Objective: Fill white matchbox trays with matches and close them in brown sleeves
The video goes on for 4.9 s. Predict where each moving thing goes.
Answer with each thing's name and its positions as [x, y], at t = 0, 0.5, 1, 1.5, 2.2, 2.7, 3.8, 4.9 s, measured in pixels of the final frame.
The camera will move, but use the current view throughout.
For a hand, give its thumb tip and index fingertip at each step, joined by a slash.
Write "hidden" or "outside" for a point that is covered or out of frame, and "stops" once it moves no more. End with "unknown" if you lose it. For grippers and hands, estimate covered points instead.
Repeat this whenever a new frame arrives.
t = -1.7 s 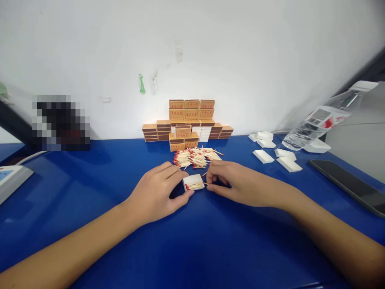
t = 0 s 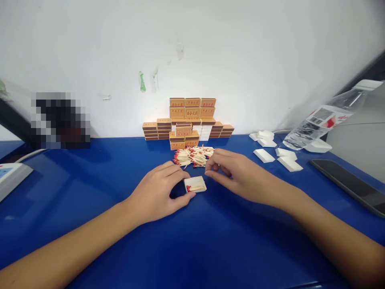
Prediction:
red-tipped match: [209, 173] [196, 180] hidden hidden hidden hidden hidden hidden
right hand: [208, 172]/[209, 176] [201, 180]/[202, 184] [217, 163]/[221, 162] [222, 165]/[226, 167] [222, 164]/[226, 168] [221, 179]/[228, 178] [220, 165]/[227, 170] [213, 170]/[220, 172]

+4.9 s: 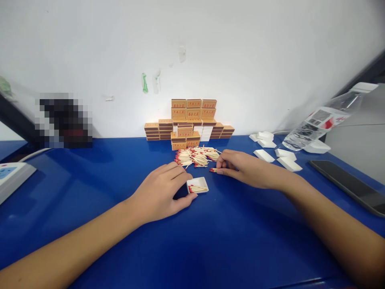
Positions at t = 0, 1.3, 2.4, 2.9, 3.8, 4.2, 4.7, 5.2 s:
small bunch of matches: [216, 170] [197, 188] [197, 187] [198, 187] hidden hidden hidden hidden
right hand: [215, 169]/[222, 172] [200, 188]/[203, 189] [200, 186]/[203, 188] [208, 185]/[211, 190] [205, 183]/[206, 187] [203, 184]/[204, 188] [200, 188]/[201, 190] [200, 185]/[205, 188]

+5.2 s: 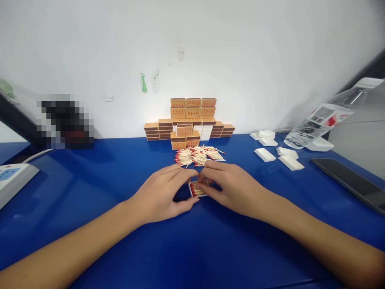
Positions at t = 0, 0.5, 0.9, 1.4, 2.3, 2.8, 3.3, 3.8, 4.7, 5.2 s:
white matchbox tray: [199, 189] [199, 189] [200, 189] [199, 187] [191, 193] stops
small bunch of matches: hidden hidden hidden hidden [182, 162] [186, 167] [195, 174] [191, 185] [190, 190] [189, 189]
left hand: [196, 197]/[199, 180] [196, 196]/[199, 178] [196, 196]/[199, 179] [194, 196]/[196, 180] [184, 203]/[180, 192] [183, 202]/[179, 192] [184, 201]/[180, 192] [185, 200]/[179, 190] [186, 199]/[184, 194] [187, 200]/[186, 189]
right hand: [199, 184]/[205, 188] [203, 186]/[204, 189] [204, 184]/[204, 187] [206, 174]/[210, 180] [186, 165]/[189, 164] [188, 168]/[191, 169] [199, 170]/[204, 173] [192, 187]/[197, 189] [196, 187]/[198, 191] [199, 190]/[203, 189]

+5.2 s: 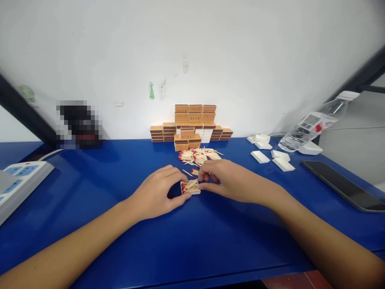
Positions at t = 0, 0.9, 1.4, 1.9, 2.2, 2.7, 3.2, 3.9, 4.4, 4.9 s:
white matchbox tray: [191, 188] [191, 188] [191, 188] [192, 188] [190, 189] [191, 188] [193, 192] [188, 181] [187, 180] [189, 184]
left hand: [190, 194]/[189, 185] [190, 195]/[186, 189] [191, 195]/[187, 190] [191, 195]/[186, 190] [191, 195]/[187, 191] [189, 195]/[188, 189] [190, 198]/[189, 192] [186, 186]/[183, 176] [185, 186]/[184, 173] [187, 189]/[187, 176]
right hand: [200, 186]/[204, 185] [197, 184]/[200, 189] [198, 186]/[201, 189] [200, 184]/[201, 187] [196, 188]/[200, 190] [198, 179]/[199, 183] [185, 169]/[189, 173] [187, 171]/[191, 173] [197, 173]/[200, 173] [198, 173]/[203, 176]

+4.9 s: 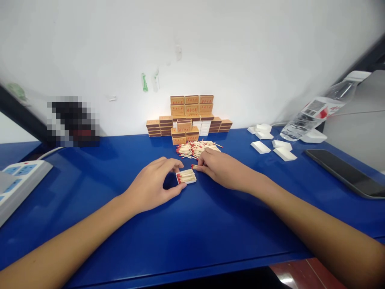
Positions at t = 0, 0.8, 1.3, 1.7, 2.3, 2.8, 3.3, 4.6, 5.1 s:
small bunch of matches: [196, 167] [197, 167] [197, 169] [198, 167] [199, 168] [187, 178] [189, 180] [189, 179] hidden
left hand: [184, 182]/[183, 169] [184, 184]/[184, 169] [185, 184]/[185, 169] [184, 184]/[185, 168] [184, 185]/[185, 168] [185, 187]/[188, 163] [188, 188]/[183, 183] [187, 187]/[186, 179] [187, 187]/[187, 178]
right hand: [196, 166]/[201, 169] [195, 169]/[201, 170] [195, 170]/[200, 171] [199, 168]/[203, 169] [199, 170]/[204, 170] [191, 179]/[195, 180] [192, 176]/[197, 178] [193, 176]/[196, 178] [193, 175]/[194, 178]

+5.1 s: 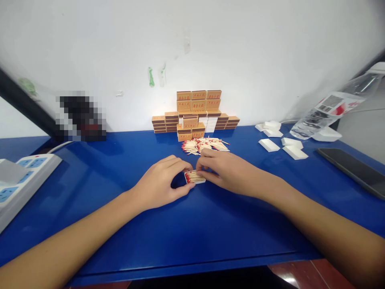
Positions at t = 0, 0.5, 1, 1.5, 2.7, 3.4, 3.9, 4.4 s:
red-tipped match: hidden [209, 161] [210, 162] [202, 162] [196, 169] [197, 174] stops
left hand: [193, 183]/[193, 174] [192, 182]/[194, 172] [192, 183]/[191, 173] [192, 182]/[191, 173] [192, 183]/[191, 173] [191, 182]/[193, 165] stops
right hand: [200, 171]/[200, 174] [209, 157]/[205, 162] [208, 162]/[210, 164] [200, 162]/[195, 163] [193, 164]/[200, 167] [216, 150]/[212, 152] [217, 158]/[214, 159] [212, 163]/[220, 167]

